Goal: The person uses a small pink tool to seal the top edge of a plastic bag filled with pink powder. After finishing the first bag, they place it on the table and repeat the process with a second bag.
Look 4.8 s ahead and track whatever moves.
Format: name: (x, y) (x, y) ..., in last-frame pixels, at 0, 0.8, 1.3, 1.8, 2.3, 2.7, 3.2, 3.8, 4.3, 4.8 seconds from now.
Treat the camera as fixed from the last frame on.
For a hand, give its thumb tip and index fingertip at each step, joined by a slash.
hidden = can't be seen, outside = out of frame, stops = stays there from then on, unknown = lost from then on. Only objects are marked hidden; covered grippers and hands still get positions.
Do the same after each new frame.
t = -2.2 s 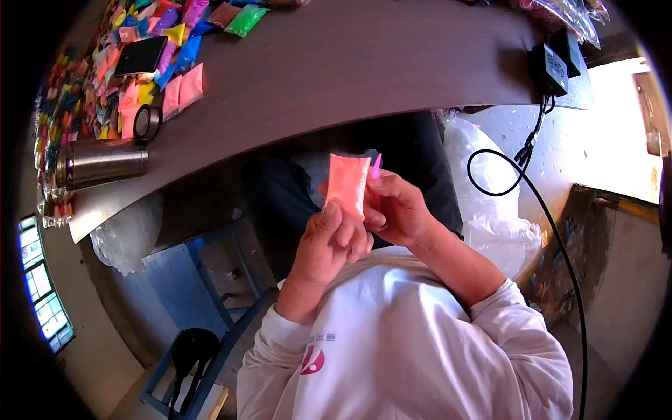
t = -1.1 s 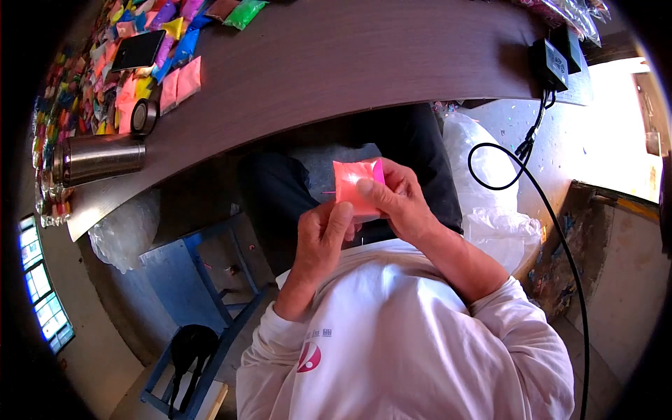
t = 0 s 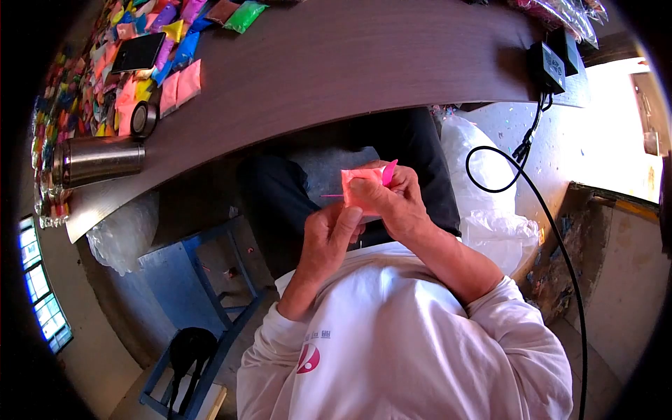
small pink plastic tool: (388, 172) (386, 172) (391, 169) (388, 175) (397, 173) (396, 180) (409, 185) (415, 191) (414, 173) (404, 177)
small bag of pink powder: (362, 191) (359, 187) (364, 190) (364, 189) (370, 189) (364, 191) (378, 195) (378, 198) (384, 189) (380, 199)
left hand: (356, 206)/(359, 221) (351, 202)/(359, 217) (361, 207)/(365, 219) (359, 206)/(358, 224) (365, 208)/(366, 221) (359, 204)/(361, 225) (382, 212)/(376, 232) (384, 217)/(380, 232) (384, 204)/(383, 222) (359, 206)/(375, 233)
right hand: (365, 178)/(355, 187) (369, 174)/(356, 186) (364, 177)/(357, 186) (362, 185)/(358, 202) (366, 179)/(359, 193) (367, 191)/(358, 202) (388, 195)/(378, 207) (387, 202)/(379, 213) (397, 180)/(387, 187) (388, 199)/(372, 184)

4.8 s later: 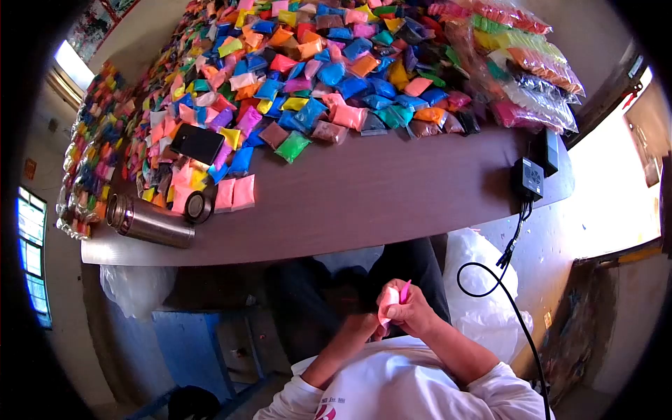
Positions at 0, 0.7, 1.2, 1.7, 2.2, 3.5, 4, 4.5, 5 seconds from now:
small pink plastic tool: (404, 292) (396, 289) (392, 287) (387, 297) (328, 224) (355, 103) (350, 134) (391, 246) (387, 288)
small bag of pink powder: (387, 306) (374, 291) (371, 293) (369, 294) (307, 227) (266, 186) stops
small bag of pink powder: (349, 117) (349, 117) (349, 117) (349, 117) (349, 117) (349, 117) (352, 135) (370, 250) (372, 293)
left hand: (372, 311)/(382, 330) (361, 303)/(370, 313) (359, 303)/(368, 311) (354, 301)/(364, 313) (340, 295)/(345, 319) (320, 286)/(325, 310) (338, 293)/(339, 313) (331, 292)/(342, 305) (367, 302)/(372, 303)
right hand: (392, 307)/(382, 296) (373, 295)/(372, 296) (370, 289)/(367, 292) (361, 298)/(361, 294) (308, 225)/(317, 205) (347, 105)/(352, 100) (355, 135)/(352, 120) (361, 254)/(371, 241) (370, 287)/(368, 291)

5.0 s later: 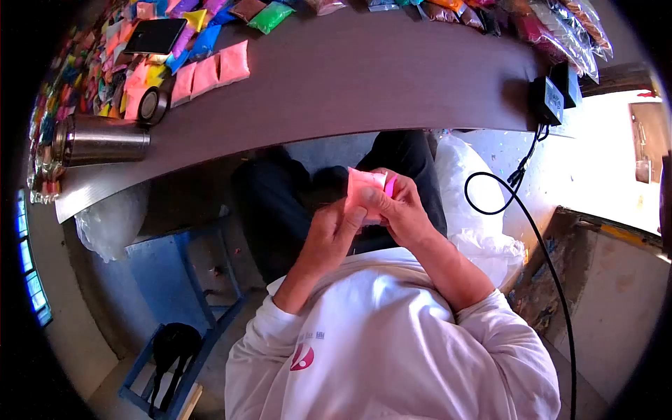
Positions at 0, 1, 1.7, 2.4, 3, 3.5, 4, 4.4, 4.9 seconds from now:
small pink plastic tool: (390, 187) (398, 191) (404, 187) (407, 193) (391, 190) (389, 195) (397, 187) (395, 186) (397, 195)
small bag of pink powder: (364, 194) (371, 200) (369, 208) (372, 203) (366, 197) (358, 191) (371, 195) stops
left hand: (362, 205)/(366, 207) (369, 212)/(370, 223) (345, 205)/(370, 222) (359, 207)/(369, 225) (355, 208)/(362, 223) (348, 202)/(359, 216) (363, 210)/(365, 225) (360, 206)/(360, 227) (357, 207)/(363, 222)
right hand: (368, 184)/(364, 190) (367, 191)/(353, 198) (376, 208)/(364, 195) (381, 187)/(372, 189) (371, 193)/(362, 202) (366, 198)/(357, 202) (368, 192)/(364, 204) (370, 190)/(364, 203) (368, 201)/(360, 213)

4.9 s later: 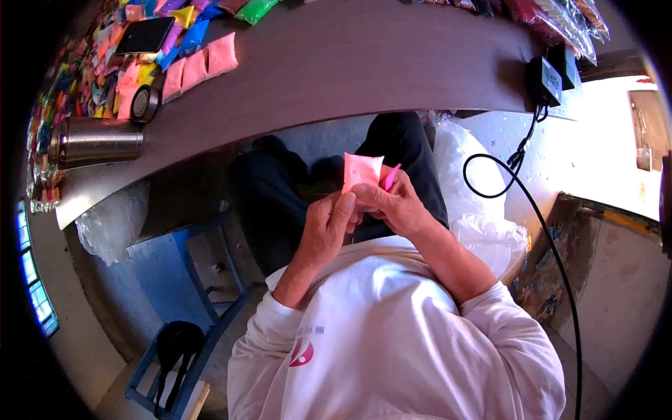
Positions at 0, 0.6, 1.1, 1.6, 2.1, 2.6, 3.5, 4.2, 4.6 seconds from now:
small pink plastic tool: (391, 178) (399, 167) (393, 173) (399, 180) (394, 175) (392, 170) (366, 95) (270, 32) (271, 10)
small bag of pink powder: (361, 178) (363, 184) (368, 189) (365, 182) (366, 183) (359, 175) (333, 84) (256, 42) (254, 42)
left hand: (351, 193)/(358, 208) (345, 194)/(350, 222) (355, 201)/(371, 203) (352, 195)/(362, 207) (356, 195)/(364, 214) (346, 191)/(358, 210) (325, 184)/(330, 216) (294, 180)/(302, 199) (299, 175)/(305, 195)
right hand: (360, 185)/(354, 198) (386, 175)/(346, 167) (357, 185)/(367, 187) (369, 177)/(361, 188) (371, 172)/(361, 186) (365, 174)/(357, 188) (326, 88)/(342, 79) (255, 33)/(275, 15) (264, 12)/(271, 6)

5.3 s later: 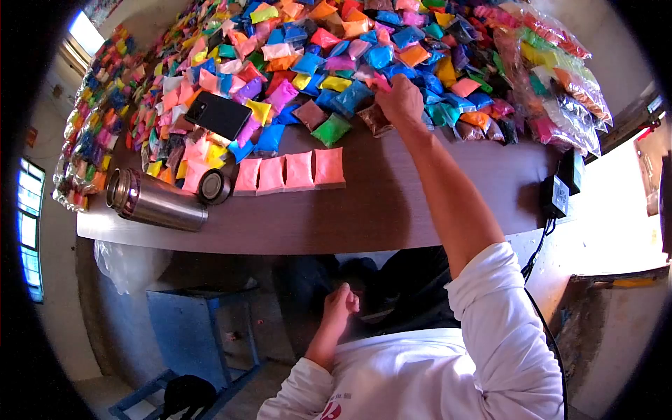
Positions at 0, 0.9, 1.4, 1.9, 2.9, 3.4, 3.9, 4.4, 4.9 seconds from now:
small pink plastic tool: (382, 83) (454, 285) (448, 289) (456, 279) (453, 265) (431, 242) (429, 231) (427, 221) (428, 225)
small bag of pink powder: hidden (435, 285) (428, 295) (425, 285) (409, 270) (409, 246) stops
left hand: (346, 282)/(348, 297) (415, 299)/(417, 299) (415, 298)/(417, 299) (419, 290)/(418, 288) (414, 275)/(406, 275) (417, 252)/(414, 260) (412, 252)/(410, 261) (413, 250)/(407, 256) (415, 248)/(407, 245)
right hand: (380, 84)/(394, 85) (432, 283)/(429, 278) (430, 287)/(426, 291) (440, 275)/(431, 276) (448, 271)/(441, 272) (435, 246)/(439, 237) (432, 241)/(441, 244) (434, 229)/(441, 232) (435, 231)/(442, 233)

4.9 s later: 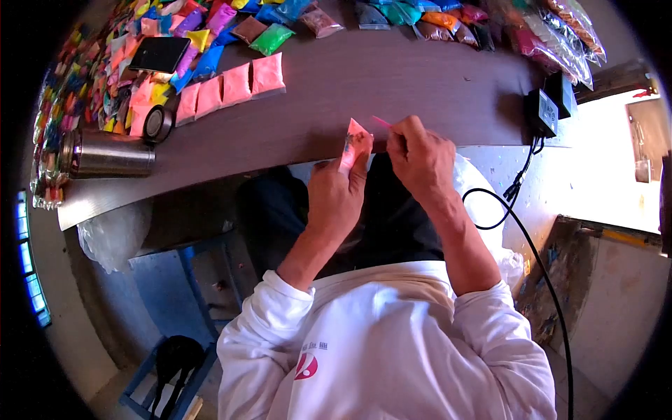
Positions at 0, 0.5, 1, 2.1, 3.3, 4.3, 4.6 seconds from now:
small pink plastic tool: (383, 123) (380, 118) (381, 122) (377, 144) (387, 130) (375, 133) (377, 137)
small bag of pink powder: (355, 146) (355, 146) (357, 145) (369, 146) (365, 147) (357, 152) (358, 152)
left hand: (367, 150)/(359, 148) (368, 153)/(364, 148) (371, 149)/(365, 150) (377, 164)/(367, 164) (376, 159)/(365, 156) (366, 158)/(358, 168) (364, 158)/(360, 163)
right hand: (392, 130)/(401, 132) (385, 136)/(394, 138) (390, 132)/(397, 134) (390, 154)/(400, 154) (398, 140)/(408, 143) (386, 143)/(396, 146) (388, 147)/(399, 148)

